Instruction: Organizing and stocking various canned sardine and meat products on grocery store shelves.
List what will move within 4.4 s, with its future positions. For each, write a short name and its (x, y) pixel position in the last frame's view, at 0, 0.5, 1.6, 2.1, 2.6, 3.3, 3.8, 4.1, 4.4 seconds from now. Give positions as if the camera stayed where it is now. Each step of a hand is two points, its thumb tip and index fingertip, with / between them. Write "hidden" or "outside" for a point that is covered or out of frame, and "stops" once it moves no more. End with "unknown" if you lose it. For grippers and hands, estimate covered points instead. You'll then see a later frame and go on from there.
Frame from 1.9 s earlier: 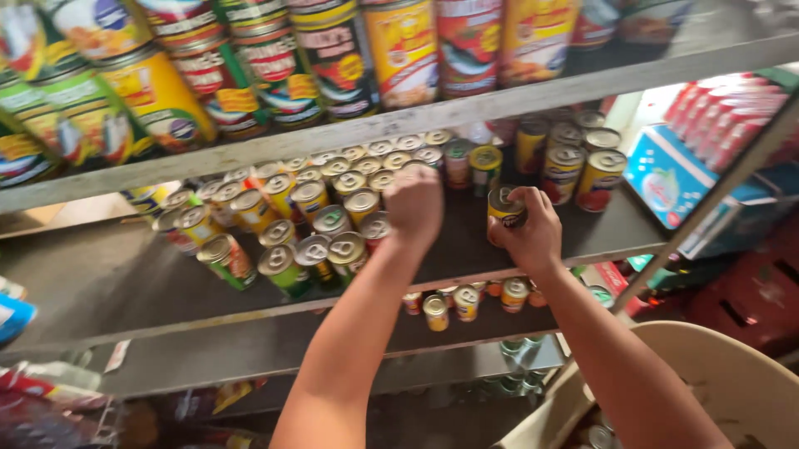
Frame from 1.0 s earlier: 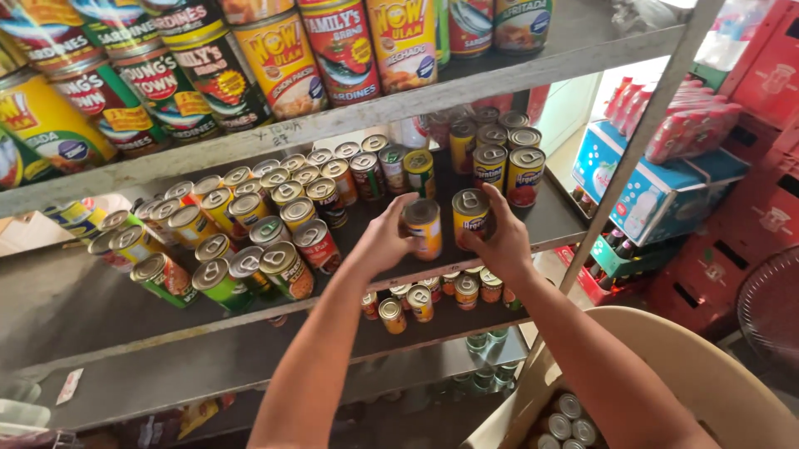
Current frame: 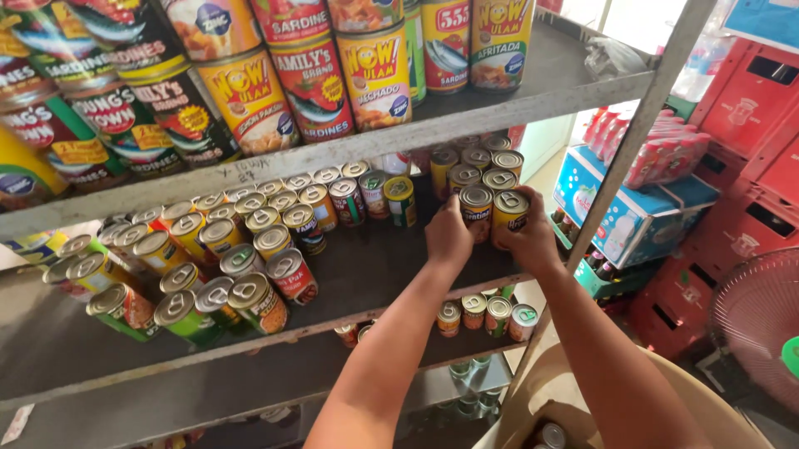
yellow Argentina meat can: (275, 244) (275, 244) (275, 244) (275, 244) (275, 265) (343, 253) (344, 252) (360, 260) (458, 255)
yellow Argentina meat can: hidden hidden (214, 241) (214, 241) (214, 241) (253, 260) (281, 273) (319, 274) (414, 265)
left hand: (485, 222)/(460, 199) (462, 221)/(443, 190) (236, 313)/(212, 285) (216, 310)/(192, 285) (224, 324)/(180, 310) (246, 225)/(246, 225) (304, 282)/(285, 248) (333, 287)/(301, 244) (421, 279)/(408, 242)
right hand: (495, 230)/(517, 189) (486, 219)/(513, 179) (266, 316)/(263, 278) (256, 326)/(241, 285) (261, 284)/(259, 262) (327, 274)/(340, 236) (328, 272)/(348, 229) (351, 279)/(367, 235) (447, 269)/(464, 230)

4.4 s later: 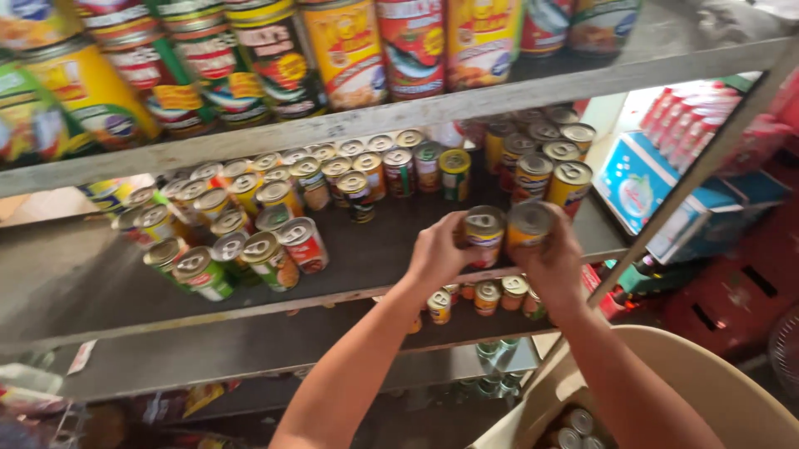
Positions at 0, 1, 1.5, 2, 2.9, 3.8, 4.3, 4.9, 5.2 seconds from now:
yellow Argentina meat can: (528, 231) (603, 163) (596, 173) stops
yellow Argentina meat can: (483, 237) (547, 202) (544, 204) (540, 209) stops
black Family's sardine can: (355, 197) (355, 197) (355, 197) (358, 197) (407, 220) (444, 185) (406, 198) stops
black Family's sardine can: hidden (337, 174) (337, 174) (337, 174) (333, 177) (385, 238) (409, 246) stops
left hand: (486, 253)/(474, 214) (554, 224)/(529, 187) (538, 234)/(512, 189) (359, 208)/(350, 196) (337, 188)/(327, 173) (396, 258)/(371, 228) (410, 258)/(400, 233) stops
right hand: (514, 245)/(537, 205) (606, 168)/(624, 134) (617, 167)/(640, 151) (419, 241)/(417, 210) (387, 239)/(408, 196) (413, 207)/(427, 184) (381, 228)/(404, 186) (398, 237)/(397, 207) (401, 246)/(403, 208)

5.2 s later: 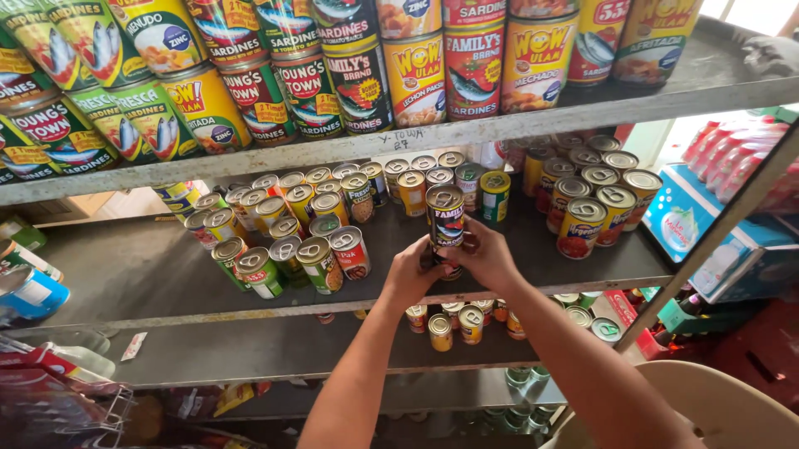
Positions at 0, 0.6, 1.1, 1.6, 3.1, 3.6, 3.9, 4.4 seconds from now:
black Family's sardine can: (446, 217) (624, 117) outside outside hidden hidden hidden hidden
black Family's sardine can: (448, 262) (574, 211) (646, 4) (614, 46) (564, 163) stops
yellow Wow Ulam can: (412, 193) (412, 193) hidden hidden (441, 228) (466, 232) (462, 243) (488, 223)
red Young's Town sardine can: (439, 178) (439, 178) (439, 178) (439, 178) (439, 178) (439, 178) (438, 196) (441, 246)
left hand: (451, 268)/(443, 236) (581, 242)/(548, 156) (611, 38)/outside (594, 62)/outside (410, 201)/(413, 204) (423, 223)/(415, 204) (443, 216)/(438, 185) (430, 206)/(419, 209)
right hand: (443, 253)/(447, 218) (592, 203)/(615, 144) outside (598, 24)/outside (435, 251)/(452, 208) (458, 251)/(476, 219) (458, 266)/(458, 228) (475, 243)/(505, 209)

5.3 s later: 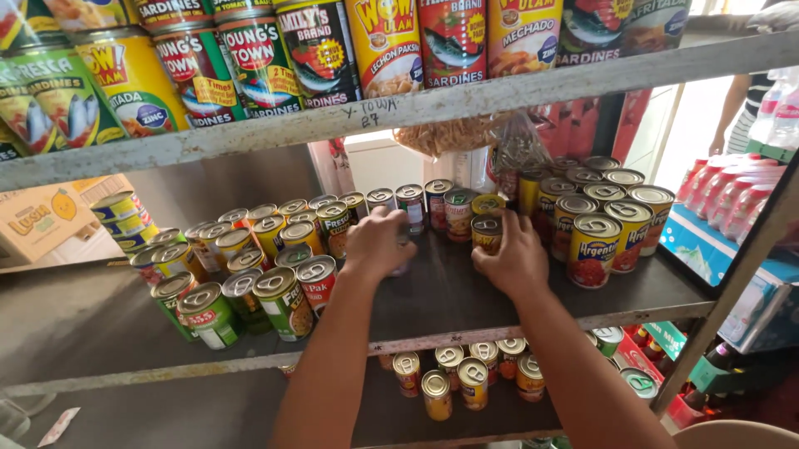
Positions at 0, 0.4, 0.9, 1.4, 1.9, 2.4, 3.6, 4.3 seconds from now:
yellow Wow Ulam can: (487, 237) (496, 229) (494, 230) (510, 245) stops
red Young's Town sardine can: (398, 251) (365, 242) (365, 242) (365, 242) (393, 251) (408, 256) (421, 253) (408, 260)
red Young's Town sardine can: (411, 208) (412, 206) (433, 243) (440, 238) (446, 262) (455, 289) (471, 279) (434, 231)
left hand: (413, 248)/(404, 220) (402, 199)/(403, 187) (422, 230)/(430, 225) (373, 215)/(366, 204) (399, 283)/(406, 237) (428, 315)/(410, 272) (427, 325)/(426, 285) (432, 325)/(425, 293)
right hand: (474, 250)/(503, 207) (485, 241)/(506, 198) (477, 239)/(504, 194) (437, 262)/(440, 236) (437, 286)/(455, 238) (454, 327)/(450, 287) (472, 318)/(467, 279) (422, 267)/(448, 228)

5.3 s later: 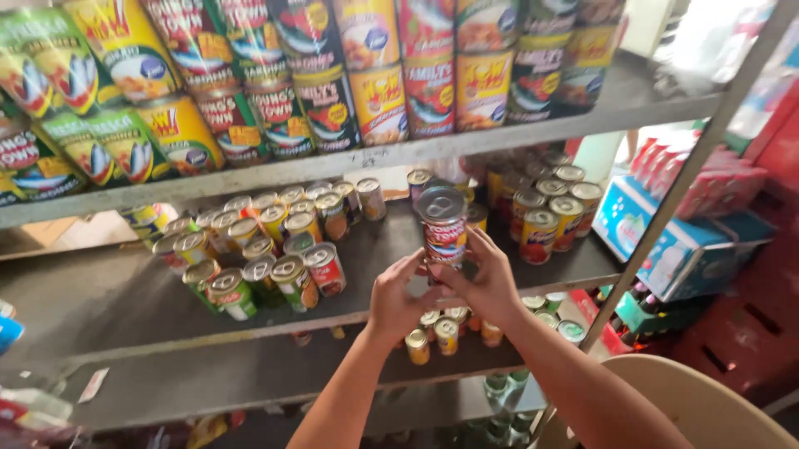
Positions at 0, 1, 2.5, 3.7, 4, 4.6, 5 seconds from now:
red Young's Town sardine can: (443, 274) (608, 55) (620, 9) hidden hidden hidden hidden
red Young's Town sardine can: (443, 226) outside outside hidden hidden hidden hidden
left hand: (442, 289)/(424, 246) (590, 61)/outside (637, 86)/(620, 90) (640, 153)/(637, 147) (435, 266)/(427, 259) (392, 267)/(379, 239) (382, 222)/(367, 188)
right hand: (436, 270)/(443, 231) (612, 9)/outside (599, 8)/outside (691, 46)/(718, 3) (477, 238)/(465, 222) (399, 280)/(401, 270) (401, 277)/(403, 266)

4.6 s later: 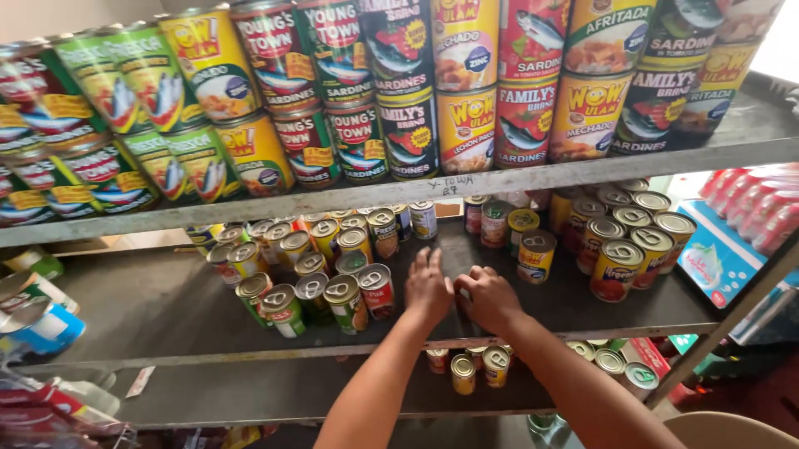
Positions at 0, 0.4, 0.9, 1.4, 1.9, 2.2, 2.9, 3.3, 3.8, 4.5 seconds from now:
white and blue labeled can: (423, 220) (425, 208) (467, 250) (468, 256) (472, 258) (478, 276) (476, 273) (477, 270) (486, 269) (499, 269)
dark blue and yellow can: (401, 222) (401, 222) (401, 222) (405, 210) (415, 231) (423, 245) (443, 285) stops
yellow Argentina meat can: (355, 244) (355, 244) (355, 244) (355, 244) (355, 244) (355, 244) (369, 249) (405, 251) (494, 317) (686, 292)
left hand: (450, 281)/(437, 251) (441, 234)/(428, 199) (467, 244)/(462, 226) (418, 219)/(408, 203) (450, 253)/(455, 244) (453, 279)/(461, 271) (378, 250)/(362, 245) (407, 236)/(380, 240) (478, 302)/(472, 279) (652, 300)/(630, 269)
right hand: (457, 295)/(460, 285) (459, 293)/(462, 281) (461, 282)/(474, 247) (467, 278)/(495, 234) (466, 282)/(493, 241) (472, 289)/(490, 253) (447, 317)/(435, 282) (450, 312)/(453, 273) (509, 343)/(485, 306) (655, 294)/(697, 279)

